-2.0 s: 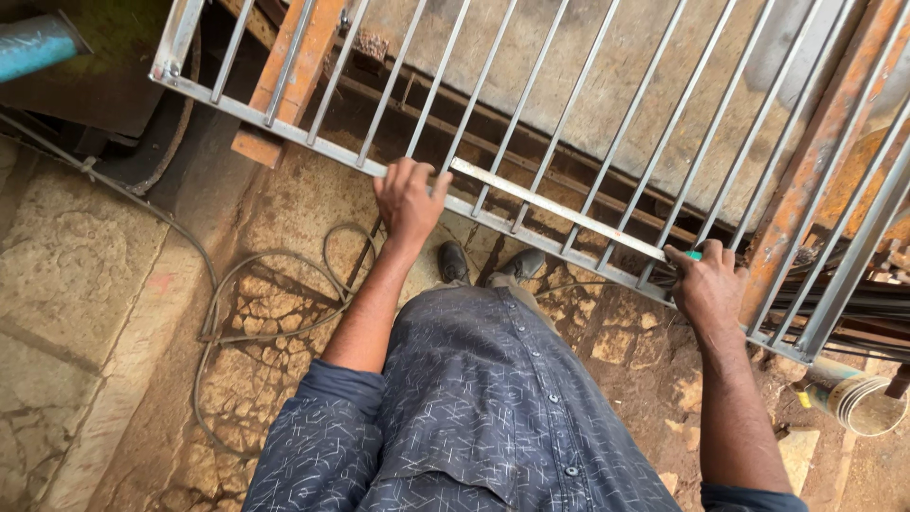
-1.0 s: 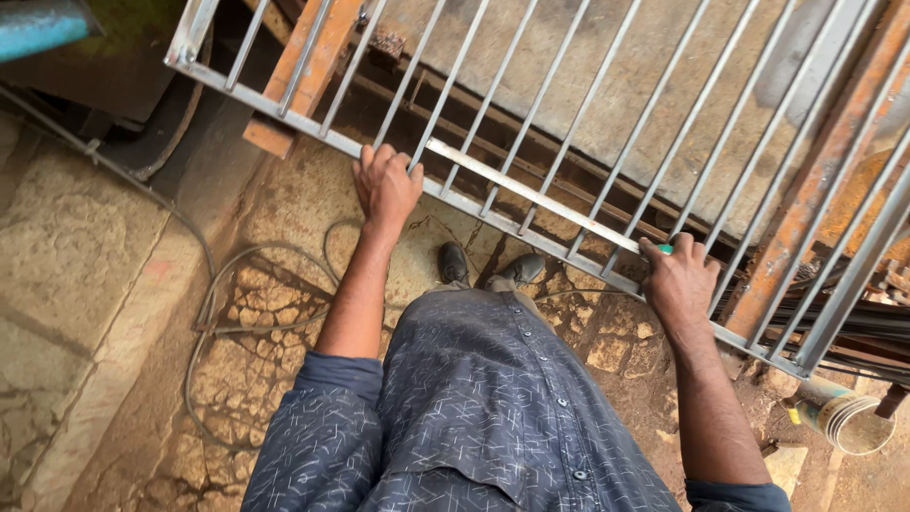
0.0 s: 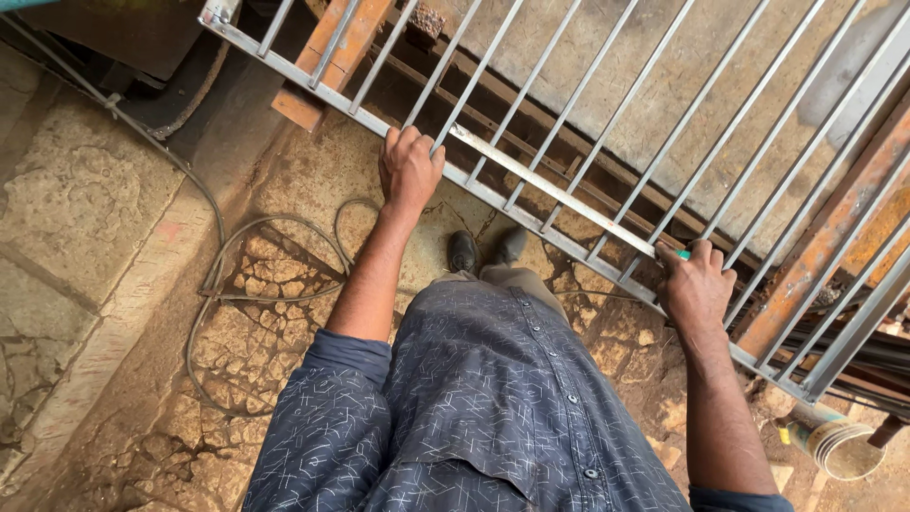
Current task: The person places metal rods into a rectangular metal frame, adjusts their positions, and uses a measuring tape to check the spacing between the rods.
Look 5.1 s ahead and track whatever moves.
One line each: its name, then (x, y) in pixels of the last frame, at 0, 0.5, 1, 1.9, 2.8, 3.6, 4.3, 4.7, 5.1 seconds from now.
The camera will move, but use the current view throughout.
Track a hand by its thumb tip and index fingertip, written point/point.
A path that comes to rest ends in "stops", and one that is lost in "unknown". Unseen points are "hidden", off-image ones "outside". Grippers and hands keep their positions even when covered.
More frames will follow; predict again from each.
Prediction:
green measuring tape with extended steel blade: (573, 203) (595, 167) (574, 159) (551, 182) (552, 164) (521, 164) stops
left hand: (441, 152)/(427, 148) (395, 125)/(376, 111) (399, 124)/(389, 131) (405, 120)/(394, 124) (375, 103)/(354, 92) (371, 106)/(353, 104) (369, 100)/(352, 101) stops
right hand: (676, 281)/(662, 250) (680, 247)/(673, 220) (664, 239)/(657, 206) (654, 230)/(639, 210) (644, 229)/(640, 210) (610, 219)/(611, 201) stops

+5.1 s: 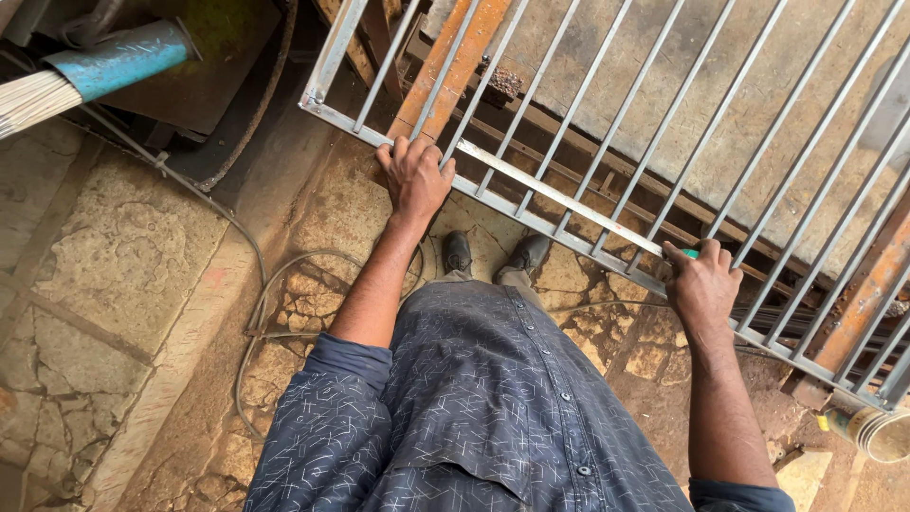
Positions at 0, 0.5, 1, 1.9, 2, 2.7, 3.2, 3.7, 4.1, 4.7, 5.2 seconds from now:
green measuring tape with extended steel blade: (583, 210) (571, 193) (550, 187) (546, 180) (546, 180) (522, 163) (521, 161) (521, 138) (492, 133) (526, 126) (626, 196)
left hand: (454, 163)/(436, 160) (417, 146)/(401, 140) (412, 140)/(397, 133) (405, 133)/(393, 133) (405, 133)/(393, 133) (375, 112)/(354, 104) (376, 106)/(363, 108) (382, 108)/(355, 93) (383, 105)/(364, 106) (439, 241)/(433, 220) outside
right hand: (676, 267)/(668, 248) (663, 256)/(656, 239) (656, 246)/(637, 226) (655, 237)/(636, 221) (654, 238)/(636, 221) (634, 221)/(612, 202) (623, 218)/(607, 201) (616, 205)/(608, 194) (594, 195)/(581, 179) (600, 222)/(598, 207) (647, 323)/(650, 298)

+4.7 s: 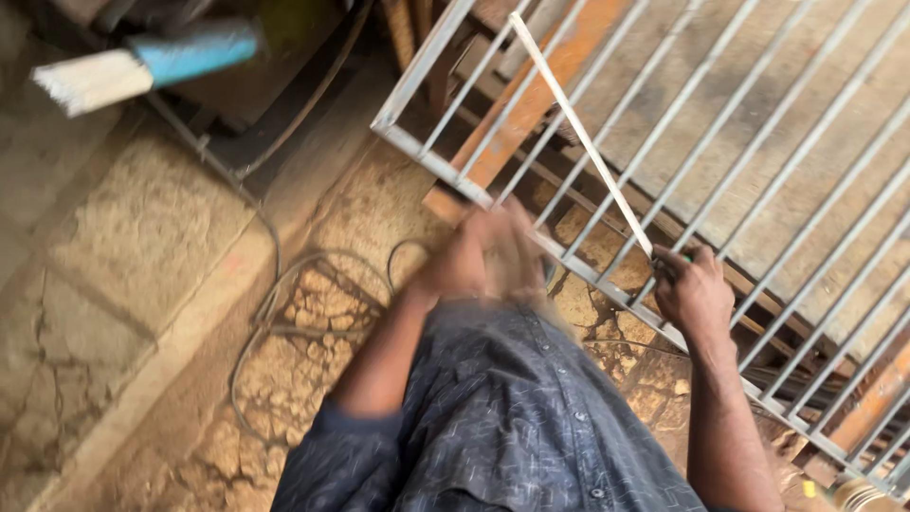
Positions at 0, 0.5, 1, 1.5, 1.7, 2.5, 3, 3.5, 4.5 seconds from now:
green measuring tape with extended steel blade: (599, 165) (687, 247) (722, 339) (759, 421) (824, 444) (748, 402) (695, 381) (692, 375) (736, 364)
left hand: (524, 269)/(519, 247) outside outside outside outside/(752, 497) (646, 362)/(633, 346) (585, 310)/(549, 271) (577, 292)/(554, 259) (612, 297)/(581, 260)
right hand: (659, 269)/(658, 253) (693, 375)/(699, 350) (689, 457)/(700, 440) (664, 501)/(685, 495) (697, 504)/(720, 505) (668, 395)/(678, 376) (734, 411)/(725, 412) (751, 417)/(744, 416) (795, 411)/(793, 410)

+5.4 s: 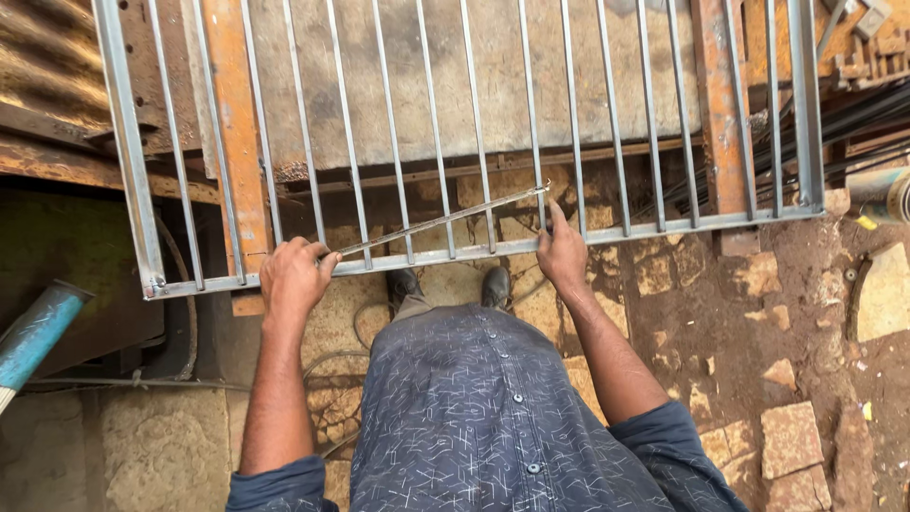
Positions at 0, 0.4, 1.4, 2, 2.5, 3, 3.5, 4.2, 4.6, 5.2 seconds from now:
green measuring tape with extended steel blade: (419, 228) (419, 230) (410, 235) (410, 232) (412, 232) (416, 226) (436, 231) (436, 230) (443, 233) (444, 230)
left hand: (340, 261)/(323, 254) (338, 261)/(324, 255) (325, 254)/(312, 246) (327, 254)/(312, 246) (326, 253)/(312, 246) (332, 253)/(313, 243) (354, 254)/(340, 246) (353, 254)/(337, 245) (362, 243)/(349, 233) (364, 247)/(350, 237)
right hand: (543, 234)/(553, 197) (534, 234)/(549, 201) (531, 237)/(541, 213) (531, 230)/(539, 206) (532, 232)/(540, 209) (565, 221)/(588, 195) (578, 228)/(587, 205) (568, 226)/(582, 208) (562, 232)/(574, 211) (562, 227)/(572, 206)

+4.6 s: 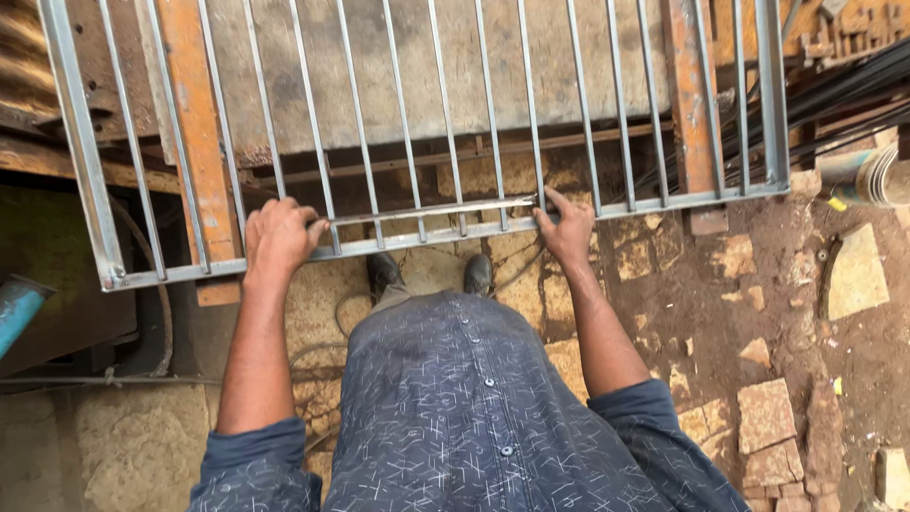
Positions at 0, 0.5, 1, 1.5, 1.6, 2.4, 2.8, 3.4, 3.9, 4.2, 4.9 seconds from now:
green measuring tape with extended steel blade: (409, 215) (412, 212) (413, 213) (419, 203) (420, 204) (431, 191) (432, 191) (427, 193) (429, 193) (430, 196) (439, 198)
left hand: (326, 225)/(313, 216) (329, 230)/(315, 220) (329, 230)/(315, 221) (330, 231)/(314, 221) (333, 231)/(317, 221) (345, 216)/(329, 208) (345, 212)/(330, 205) (343, 217)/(325, 210) (343, 216)/(328, 209) (347, 216)/(331, 206) (355, 210)/(340, 202)
right hand: (533, 213)/(545, 191) (533, 208)/(542, 186) (532, 207)/(543, 184) (563, 200)/(581, 175) (569, 198)/(588, 173) (561, 208)/(573, 184) (571, 204)/(574, 188) (573, 202)/(584, 184) (571, 202)/(580, 182) (565, 204)/(575, 184) (561, 208)/(568, 186)

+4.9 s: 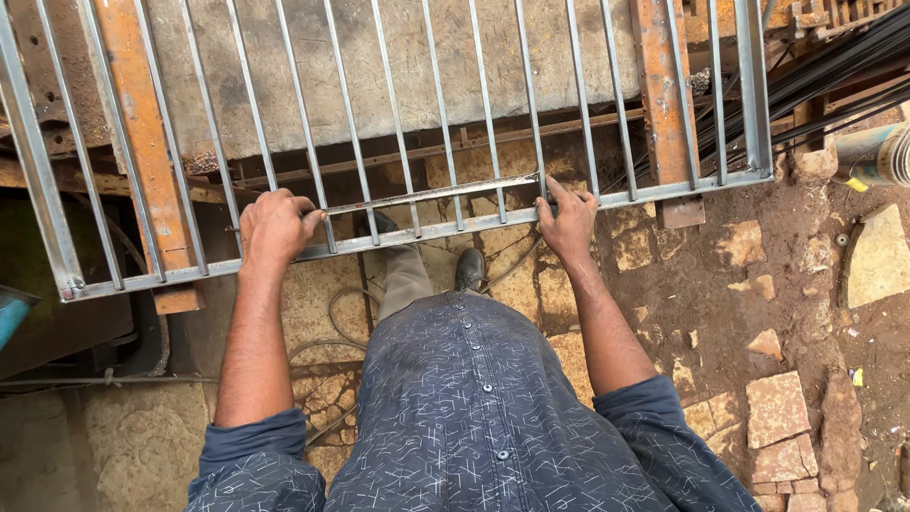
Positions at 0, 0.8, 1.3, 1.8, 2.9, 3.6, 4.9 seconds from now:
green measuring tape with extended steel blade: (411, 198) (410, 195) (419, 191) (417, 195) (450, 187) (458, 179) (476, 179)
left hand: (325, 217)/(310, 209) (324, 217)/(309, 210) (330, 218)/(314, 211) (329, 218)/(314, 212) (367, 206)/(351, 195) (372, 203)/(356, 192) (391, 194)/(377, 183)
right hand: (540, 199)/(547, 176) (538, 200)/(548, 175) (590, 189)/(602, 162) (580, 192)/(592, 166) (580, 191)/(588, 167) (613, 182)/(634, 159) (629, 177)/(629, 164)

